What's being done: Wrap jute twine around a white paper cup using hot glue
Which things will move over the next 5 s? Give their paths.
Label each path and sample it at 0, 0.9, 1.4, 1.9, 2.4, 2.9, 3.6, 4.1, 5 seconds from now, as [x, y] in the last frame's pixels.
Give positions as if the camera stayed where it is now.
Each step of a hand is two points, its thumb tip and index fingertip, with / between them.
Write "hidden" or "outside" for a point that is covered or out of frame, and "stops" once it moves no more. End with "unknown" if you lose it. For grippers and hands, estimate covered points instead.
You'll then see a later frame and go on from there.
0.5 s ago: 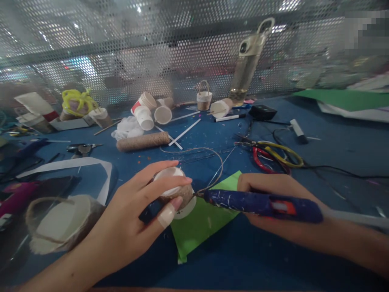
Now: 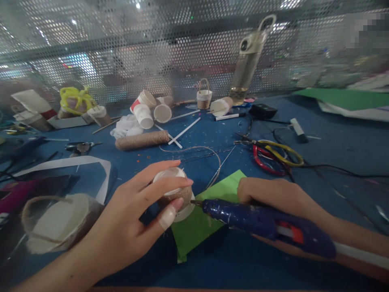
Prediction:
twine-wrapped white paper cup: [175, 193] [176, 197] [176, 196] [175, 194] [176, 193] [175, 193] [176, 196] [178, 198] [179, 202]
blue hot glue gun: [264, 223] [267, 234] [264, 226] [267, 233] [267, 228] [268, 227] [270, 231] [267, 238] [271, 252]
left hand: [171, 197]/[189, 185] [170, 200]/[189, 188] [169, 200]/[189, 190] [171, 205]/[194, 197] [168, 205]/[192, 198] [168, 206]/[193, 198] [164, 204]/[191, 193] [171, 206]/[194, 196] [170, 205]/[194, 194]
right hand: [247, 217]/[254, 215] [252, 206]/[252, 216] [253, 217]/[256, 215] [256, 202]/[250, 214] [258, 198]/[251, 212] [255, 197]/[250, 211] [254, 199]/[253, 214] [256, 202]/[251, 220] [248, 203]/[251, 225]

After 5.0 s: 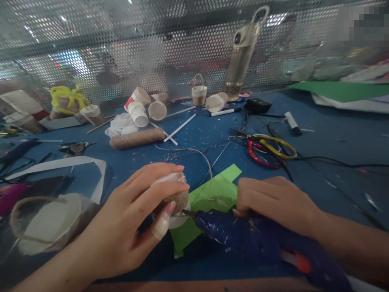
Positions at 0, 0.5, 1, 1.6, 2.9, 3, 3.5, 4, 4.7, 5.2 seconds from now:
twine-wrapped white paper cup: [171, 198] [170, 199] [171, 199] [166, 192] [174, 199] [176, 201] [181, 204] [175, 193] [183, 194] [179, 185]
blue hot glue gun: [263, 242] [263, 236] [264, 241] [266, 211] [238, 173] [236, 172] [235, 176] [238, 176] [235, 174] [235, 173]
left hand: [163, 201]/[186, 189] [160, 201]/[183, 188] [162, 202]/[185, 186] [158, 194]/[177, 177] [163, 202]/[174, 189] [165, 205]/[176, 191] [169, 209]/[185, 198] [188, 222]/[193, 198] [169, 234]/[193, 229] [175, 204]/[185, 197]
right hand: [241, 196]/[244, 217] [242, 198]/[247, 216] [242, 198]/[247, 219] [242, 193]/[244, 195] [203, 191]/[215, 183] [202, 192]/[215, 183] [201, 200]/[214, 183] [205, 191]/[213, 183] [205, 189]/[210, 181] [204, 187]/[211, 181]

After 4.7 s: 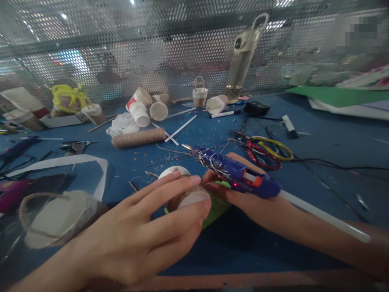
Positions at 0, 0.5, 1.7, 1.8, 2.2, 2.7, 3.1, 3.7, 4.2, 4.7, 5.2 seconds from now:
twine-wrapped white paper cup: [185, 191] [182, 183] [188, 190] [189, 190] [183, 185] [182, 183] [182, 194] [165, 181] [168, 183] stops
blue hot glue gun: [235, 173] [235, 172] [241, 167] [241, 167] [248, 168] [243, 171] [254, 168] [262, 187] [257, 232] [255, 232] [255, 236]
left hand: [172, 228]/[195, 225] [178, 201]/[187, 194] [176, 201]/[199, 185] [181, 201]/[197, 185] [178, 199]/[184, 171] [177, 197]/[187, 177] [190, 205]/[188, 181] [168, 173]/[163, 159] [176, 180]/[168, 163] [176, 180]/[168, 165] [177, 184]/[168, 166]
right hand: [207, 187]/[212, 180] [206, 185]/[212, 180] [210, 183]/[213, 173] [209, 183]/[212, 173] [209, 186]/[211, 172] [208, 192]/[215, 173] [214, 175]/[223, 174] [234, 188]/[252, 193] [237, 194]/[242, 213] [239, 193]/[242, 211] [238, 196]/[241, 216]

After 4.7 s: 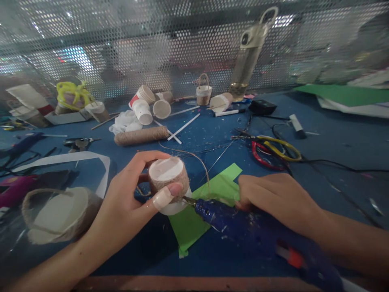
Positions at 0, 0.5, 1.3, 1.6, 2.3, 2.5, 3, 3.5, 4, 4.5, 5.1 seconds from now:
twine-wrapped white paper cup: [170, 184] [171, 184] [168, 185] [169, 185] [184, 191] [186, 191] [187, 192] [194, 199] [199, 201] [197, 198] [188, 194]
blue hot glue gun: [261, 235] [261, 239] [264, 232] [263, 229] [275, 189] [266, 199] [268, 194] [257, 178] [260, 182] [252, 185] [257, 179]
left hand: [179, 180]/[170, 163] [180, 183]/[171, 165] [171, 179]/[171, 167] [168, 180]/[173, 166] [177, 179]/[178, 166] [177, 179]/[179, 168] [180, 181]/[183, 171] [189, 190]/[190, 180] [193, 196]/[193, 184] [195, 199]/[195, 175] [185, 201]/[187, 171]
right hand: [244, 194]/[247, 213] [243, 197]/[246, 218] [251, 195]/[249, 212] [248, 197]/[251, 210] [225, 193]/[234, 183] [221, 205]/[228, 190] [222, 197]/[230, 190] [218, 192]/[228, 188] [220, 189]/[230, 186] [217, 191]/[226, 185] [223, 183]/[230, 180]

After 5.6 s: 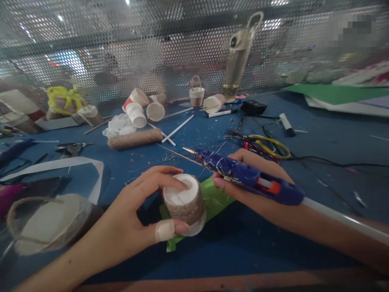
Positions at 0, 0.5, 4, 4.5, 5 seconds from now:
twine-wrapped white paper cup: [185, 203] [178, 188] [162, 184] [156, 186] [172, 191]
blue hot glue gun: [246, 176] [264, 181] hidden [261, 207] [287, 177]
left hand: [187, 220]/[185, 194] [170, 199]/[178, 186] [156, 185]/[162, 169] [142, 182]/[148, 166] [166, 185]/[170, 174]
right hand: [216, 179]/[226, 179] [221, 186]/[230, 187] unknown

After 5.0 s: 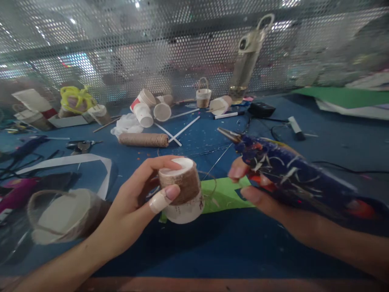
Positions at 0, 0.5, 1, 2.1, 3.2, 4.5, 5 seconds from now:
twine-wrapped white paper cup: [181, 190] [187, 199] [194, 199] [197, 199] [182, 189] [167, 181] [167, 179]
blue hot glue gun: [301, 180] [271, 203] [268, 192] [262, 199] [271, 175] [273, 213] [273, 216]
left hand: [176, 184]/[179, 173] [184, 186]/[187, 176] [188, 188]/[189, 179] [184, 188]/[191, 177] [176, 184]/[176, 164] [165, 178]/[162, 155] [169, 180]/[162, 151]
right hand: [238, 188]/[246, 165] [220, 206]/[233, 196] [220, 197]/[234, 191] [219, 200]/[230, 184] [223, 190]/[234, 180] [244, 201]/[263, 202] [248, 200]/[265, 203]

